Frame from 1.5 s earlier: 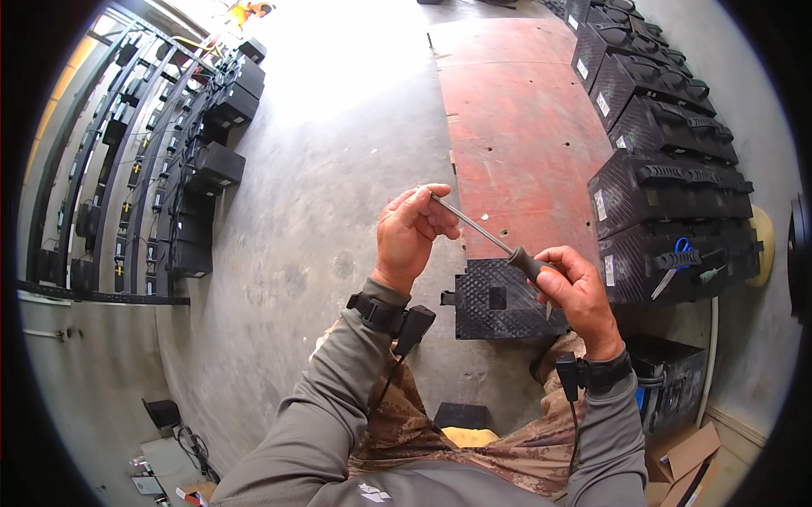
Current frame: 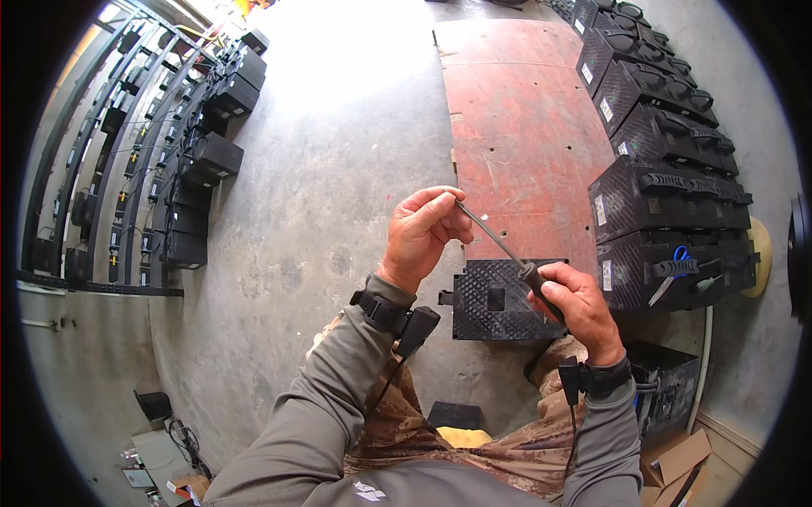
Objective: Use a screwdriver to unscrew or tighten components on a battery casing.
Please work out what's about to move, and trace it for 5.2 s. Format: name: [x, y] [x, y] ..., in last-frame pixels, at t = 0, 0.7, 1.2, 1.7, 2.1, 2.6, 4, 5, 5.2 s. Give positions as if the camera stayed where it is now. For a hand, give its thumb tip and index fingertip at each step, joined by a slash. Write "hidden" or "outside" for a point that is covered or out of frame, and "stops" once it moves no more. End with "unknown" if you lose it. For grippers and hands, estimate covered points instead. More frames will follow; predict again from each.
black and orange screwdriver: [528, 271] [529, 281] [530, 272] [532, 269] [564, 246] [570, 240] stops
left hand: [440, 195]/[459, 194] [445, 200]/[465, 198] [442, 194]/[459, 196] [439, 192]/[455, 198] [452, 196]/[470, 201] [456, 199]/[463, 195] [454, 202]/[455, 195] stops
right hand: [542, 287]/[533, 279] [536, 295]/[530, 293] [542, 296]/[538, 274] [547, 301]/[549, 267] [609, 256]/[606, 238] [622, 248]/[615, 235] [619, 249]/[611, 231] [627, 245]/[614, 234] [625, 245]/[609, 237]

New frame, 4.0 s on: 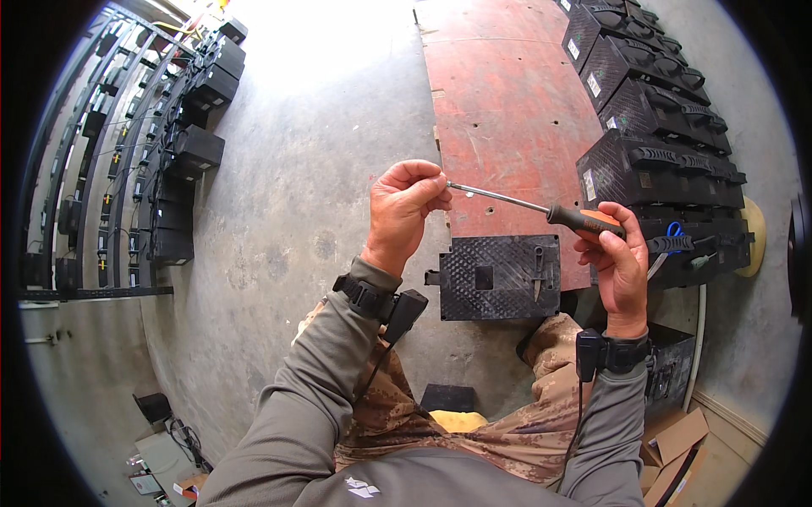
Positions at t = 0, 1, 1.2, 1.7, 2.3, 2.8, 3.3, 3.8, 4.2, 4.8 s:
black and orange screwdriver: [558, 214] [561, 215] [558, 216] [556, 218] [559, 218] [553, 216] [560, 216] [551, 221] [545, 220] [577, 260]
right hand: [612, 224]/[602, 205] [619, 219]/[605, 208] [617, 220]/[600, 212] [615, 220]/[596, 214] [624, 217]/[605, 209] [611, 224]/[589, 221] [627, 216]/[606, 205] [612, 221]/[595, 214] [607, 217]/[578, 225] [536, 315]/[537, 282]

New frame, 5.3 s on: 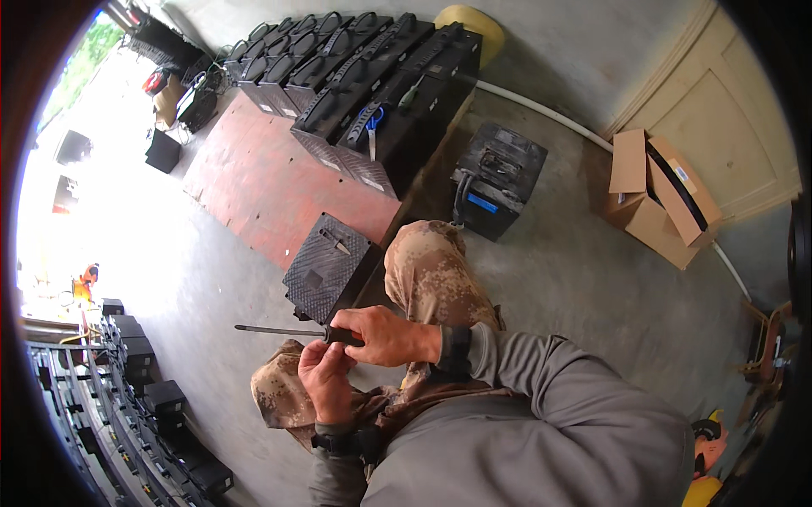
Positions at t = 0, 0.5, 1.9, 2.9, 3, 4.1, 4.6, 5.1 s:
black and orange screwdriver: [331, 335] [388, 249] [331, 323] [311, 195] [311, 197] [308, 205] [314, 203] [315, 202]
left hand: [332, 346]/[328, 343] [354, 326]/[354, 323] [316, 322]/[333, 318] [272, 277]/[275, 280] [274, 278]/[276, 281] [270, 266]/[272, 268] stops
right hand: [346, 351]/[339, 332] [394, 269]/[391, 256] [362, 325]/[339, 310] [311, 192]/[310, 179] [310, 193]/[309, 179] [318, 192]/[305, 177] [326, 191]/[318, 172] [320, 188]/[318, 170]

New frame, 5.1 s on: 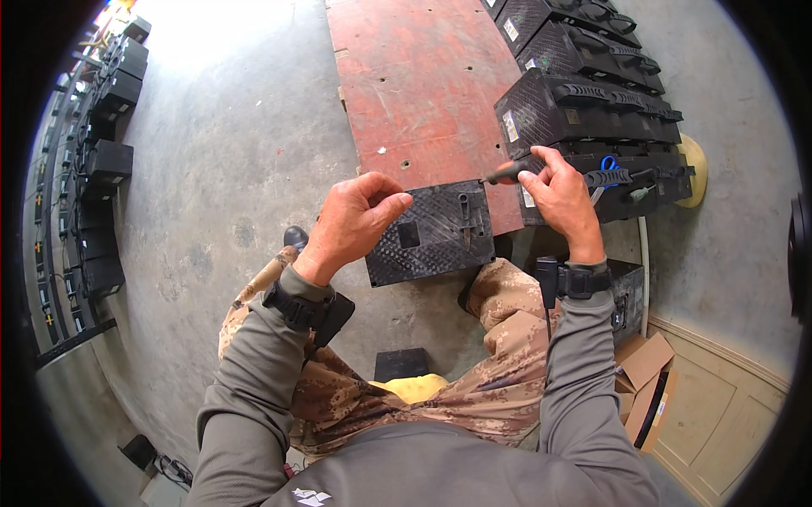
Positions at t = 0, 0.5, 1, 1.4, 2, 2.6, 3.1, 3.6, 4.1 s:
right hand: [526, 177]/[534, 151] [527, 175]/[538, 155] [530, 169]/[537, 157] [519, 171]/[526, 149] [527, 163]/[534, 155] [533, 163]/[548, 146] [522, 183]/[543, 152] [523, 184]/[517, 152] [509, 176]/[524, 162]

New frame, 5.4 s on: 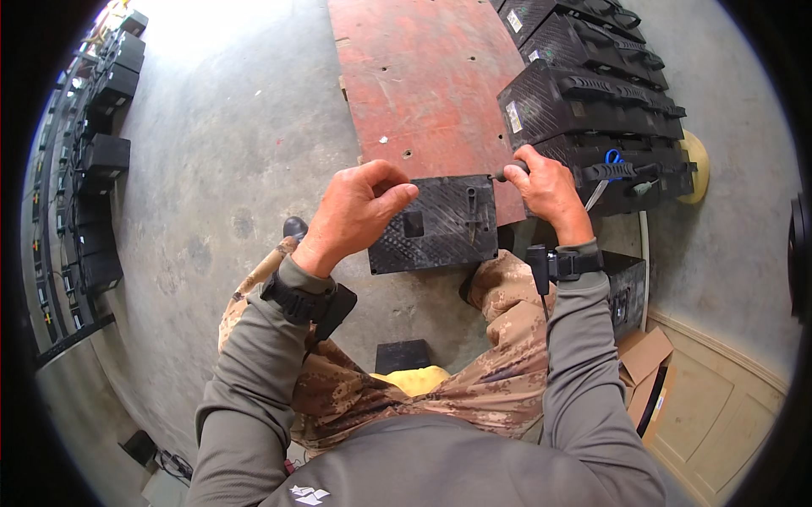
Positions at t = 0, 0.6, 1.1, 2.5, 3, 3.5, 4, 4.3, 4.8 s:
left hand: [410, 189]/[404, 185] [413, 191]/[406, 187] [415, 192]/[407, 189] [414, 191]/[408, 187] [417, 194]/[409, 190] [412, 192]/[404, 188] [434, 197]/[423, 192] [436, 198]/[428, 190] [442, 198]/[435, 193]
right hand: [508, 169]/[519, 163] [515, 170]/[523, 157] [520, 163]/[540, 149] [521, 167]/[527, 146] [515, 170]/[528, 160] [515, 159]/[522, 154] [527, 166]/[533, 151] [534, 170]/[535, 144] [538, 175]/[538, 143]

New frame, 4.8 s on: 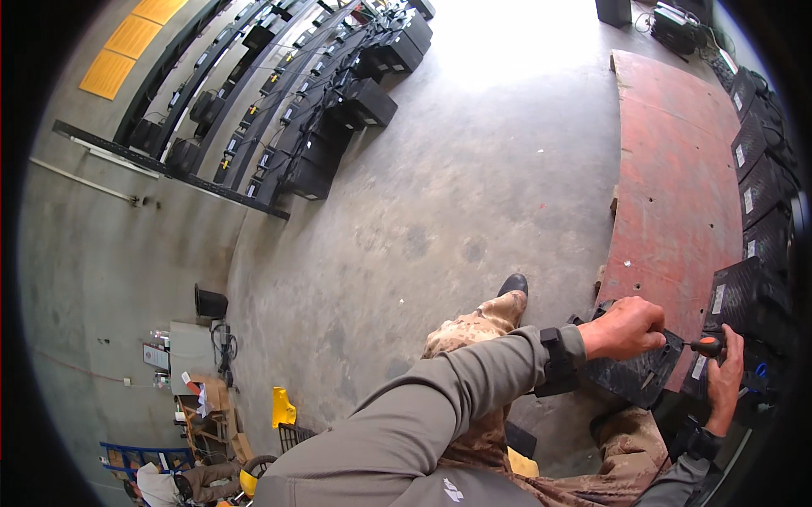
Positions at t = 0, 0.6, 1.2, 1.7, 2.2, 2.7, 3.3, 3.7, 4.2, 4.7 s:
right hand: [712, 356]/[724, 330] [705, 356]/[724, 320] [713, 363]/[737, 334] [713, 348]/[726, 325] [713, 347]/[726, 325] [707, 347]/[720, 328] [706, 351]/[717, 333] [697, 351]/[709, 339] stops

